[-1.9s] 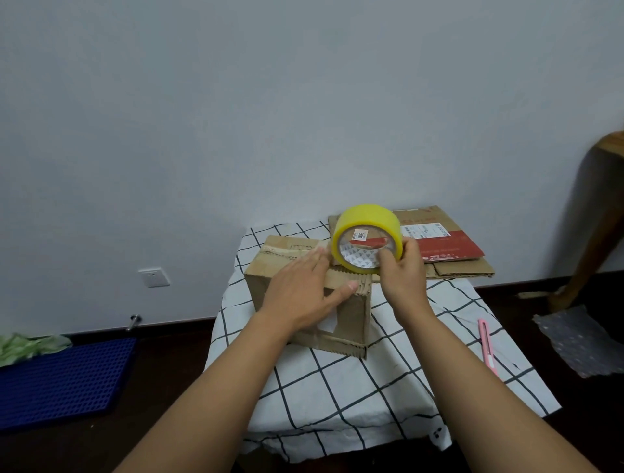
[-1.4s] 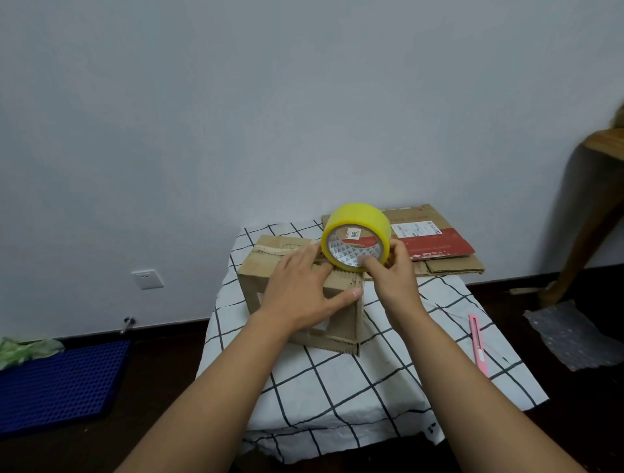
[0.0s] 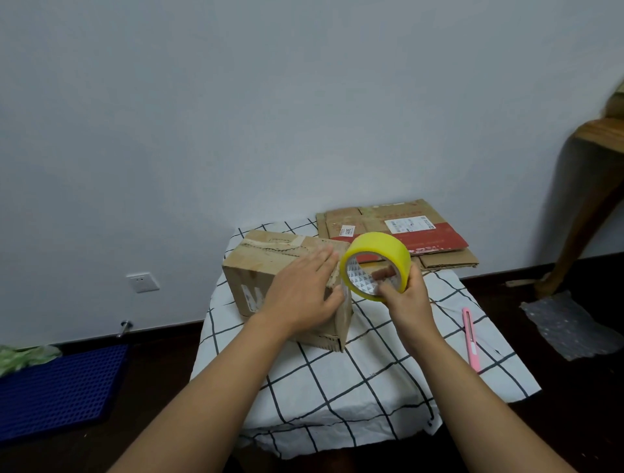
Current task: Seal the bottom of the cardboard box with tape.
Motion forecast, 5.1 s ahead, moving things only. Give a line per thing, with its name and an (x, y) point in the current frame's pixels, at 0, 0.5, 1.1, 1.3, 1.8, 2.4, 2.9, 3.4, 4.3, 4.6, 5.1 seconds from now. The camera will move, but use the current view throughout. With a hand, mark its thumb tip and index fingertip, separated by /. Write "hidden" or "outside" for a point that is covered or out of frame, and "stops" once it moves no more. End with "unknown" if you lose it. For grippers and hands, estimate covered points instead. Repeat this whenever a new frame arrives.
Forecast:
yellow tape roll: (374, 266) (371, 271) (385, 303) (370, 305) (363, 304) stops
pink utility knife: (470, 338) (470, 338) (470, 338) (470, 338) (470, 338) (466, 336) (403, 261) (378, 256) (393, 240) (392, 234) (385, 236)
left hand: (343, 282)/(339, 243) (333, 277)/(334, 256) (335, 277)/(343, 254) (349, 275)/(345, 254) (340, 273)/(340, 256) (338, 274)/(340, 255) (337, 279)/(340, 252) (340, 278)/(336, 242) (335, 283)/(332, 246) stops
right hand: (376, 286)/(383, 266) (370, 292)/(379, 269) (391, 315)/(402, 307) (379, 322)/(390, 306) (422, 329)/(427, 311) (457, 344)/(472, 332) (411, 270)/(404, 279) (380, 269)/(378, 286) (379, 246)/(375, 244) (383, 229)/(380, 237) (381, 228)/(374, 238)

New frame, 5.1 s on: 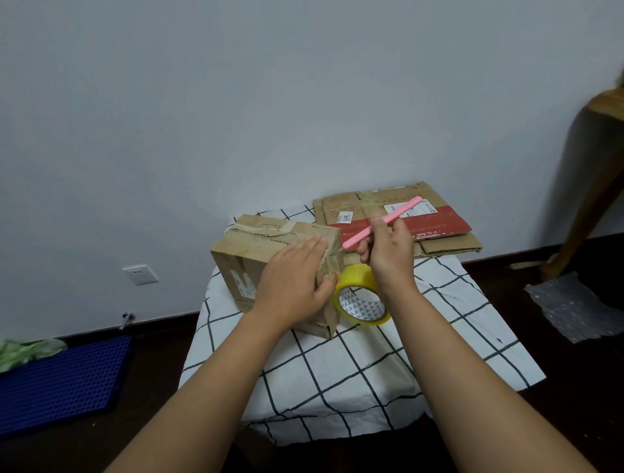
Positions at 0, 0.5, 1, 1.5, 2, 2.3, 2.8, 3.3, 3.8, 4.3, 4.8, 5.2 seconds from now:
yellow tape roll: (362, 295) (362, 295) (362, 295) (362, 295) (362, 295) (362, 295) (362, 295) (362, 295) (353, 297) (369, 313) (378, 293) (373, 293)
pink utility knife: (381, 223) (378, 224) (382, 230) (395, 234) (369, 232) (360, 226) (355, 241) (357, 238) (355, 245) (378, 256) (397, 252) (386, 255)
left hand: (328, 274)/(324, 238) (334, 275)/(323, 238) (338, 279)/(319, 230) (338, 276)/(320, 229) (339, 274)/(321, 227) (339, 274)/(322, 228) (339, 272)/(321, 228) (339, 272)/(321, 228) (333, 273)/(320, 228) (325, 266)/(318, 230) (320, 242)/(322, 240) (326, 244)/(324, 240)
right hand: (376, 214)/(370, 225) (371, 214)/(369, 225) (378, 219)/(377, 227) (383, 221)/(385, 230) (369, 248)/(354, 218) (368, 234)/(366, 232) (354, 253)/(343, 264) (357, 247)/(348, 261) (338, 261)/(357, 268) (353, 272)/(379, 280) (385, 274)/(392, 278) (374, 280)/(385, 282)

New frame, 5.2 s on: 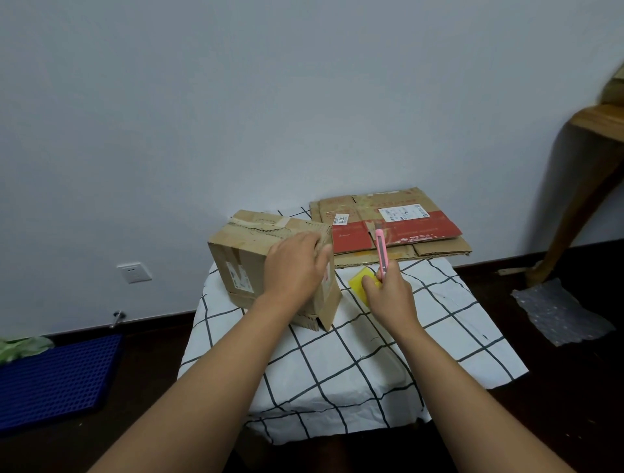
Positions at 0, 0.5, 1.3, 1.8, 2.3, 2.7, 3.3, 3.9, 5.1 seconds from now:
brown cardboard box: (274, 268) (275, 269) (269, 274) (283, 272) (294, 268) (284, 267) stops
yellow tape roll: (369, 291) (368, 290) (354, 284) (337, 259) (341, 268) (340, 236) (311, 239) (300, 222) (295, 234)
pink utility knife: (382, 254) (383, 255) (378, 250) (370, 224) (377, 236) (385, 205) (344, 196) (350, 176) (348, 215)
left hand: (325, 241)/(323, 238) (320, 241)/(322, 253) (289, 262)/(293, 253) (295, 265)/(276, 242) (297, 268)/(288, 242) (285, 242)/(279, 222) (287, 222)/(291, 221) (265, 207)/(269, 217) (258, 232)/(262, 242)
right hand: (370, 277)/(380, 280) (368, 276)/(379, 280) (356, 268)/(369, 272) (341, 233)/(352, 240) (346, 245)/(356, 251) (352, 227)/(368, 235) (317, 230)/(335, 228) (297, 222)/(334, 208) (310, 242)/(326, 229)

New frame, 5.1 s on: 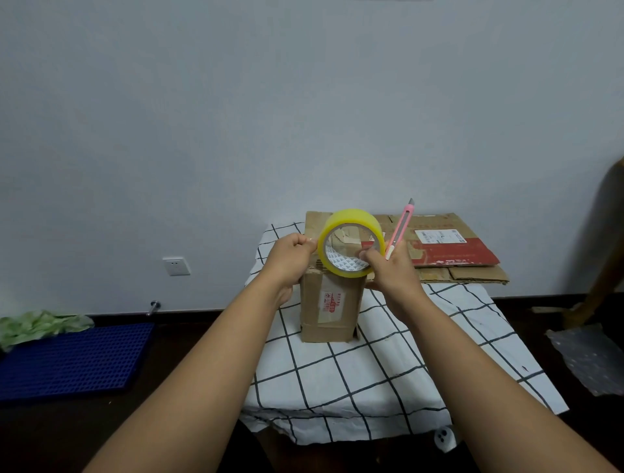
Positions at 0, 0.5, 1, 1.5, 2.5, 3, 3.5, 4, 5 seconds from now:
yellow tape roll: (351, 243) (344, 243) (350, 242) (356, 242) (350, 244) (349, 243) (350, 243) (350, 244) (365, 243)
pink utility knife: (399, 231) (391, 223) (400, 229) (410, 229) (396, 219) (395, 218) (395, 220) (394, 221) (415, 214)
left hand: (315, 238)/(317, 247) (301, 249)/(307, 262) (291, 252)/(299, 253) (298, 257)/(297, 264) (301, 265)/(299, 272) (300, 265)/(299, 272) (300, 268)/(288, 262) (300, 281)/(299, 265) (324, 273)/(313, 242)
right hand: (361, 252)/(376, 242) (359, 244)/(377, 242) (358, 254)/(381, 235) (369, 245)/(400, 223) (364, 244)/(384, 234) (364, 244)/(384, 235) (362, 245)/(382, 237) (364, 247)/(382, 239) (385, 243)/(397, 230)

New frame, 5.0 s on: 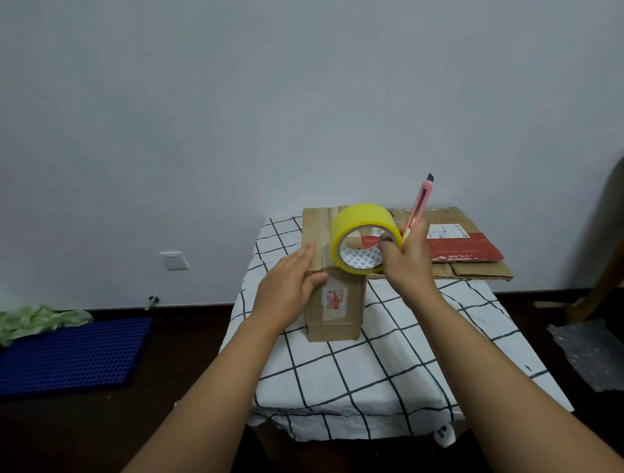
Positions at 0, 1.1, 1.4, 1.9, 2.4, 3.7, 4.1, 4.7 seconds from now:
yellow tape roll: (366, 239) (381, 241) (381, 239) (405, 250) (405, 258) (419, 256) (403, 276) (397, 281)
pink utility knife: (418, 209) (429, 231) (419, 231) (450, 242) (448, 252) (468, 239) (446, 272) (440, 253)
left hand: (323, 270)/(311, 238) (327, 274)/(326, 249) (337, 283)/(332, 249) (331, 280)/(332, 254) (334, 283)/(351, 252) (353, 279)/(364, 251) (375, 285)/(393, 251) (372, 282)/(371, 244)
right hand: (386, 239)/(399, 226) (379, 252)/(398, 245) (376, 253)/(385, 247) (412, 261)/(420, 250) (410, 269)/(418, 259) (436, 260)/(448, 254) (408, 287)/(416, 280) (433, 269)/(424, 270)

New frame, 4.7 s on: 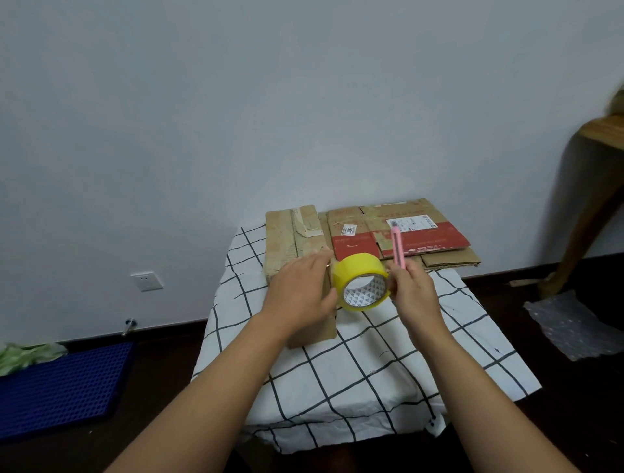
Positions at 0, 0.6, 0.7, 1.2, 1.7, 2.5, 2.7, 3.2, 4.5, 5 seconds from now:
yellow tape roll: (361, 282) (360, 282) (360, 282) (360, 282) (360, 282) (360, 285) (362, 290) (360, 282) (382, 307) (352, 258)
pink utility knife: (399, 250) (390, 215) (387, 217) (362, 225) (356, 227) (363, 248) (368, 253) (378, 262) (366, 299) (373, 240)
left hand: (335, 286)/(331, 247) (321, 284)/(329, 251) (321, 284)/(330, 254) (315, 285)/(328, 258) (316, 285)/(327, 258) (317, 280)/(326, 257) (317, 280)/(326, 256) (314, 277)/(326, 254) (305, 283)/(310, 261) (298, 260)/(301, 263)
right hand: (393, 266)/(385, 268) (379, 216)/(358, 220) (373, 221)/(362, 226) (353, 225)/(352, 238) (345, 227)/(348, 243) (338, 256)/(356, 251) (338, 261)/(361, 255) (365, 279)/(369, 265) (365, 314)/(361, 304) (349, 233)/(367, 234)

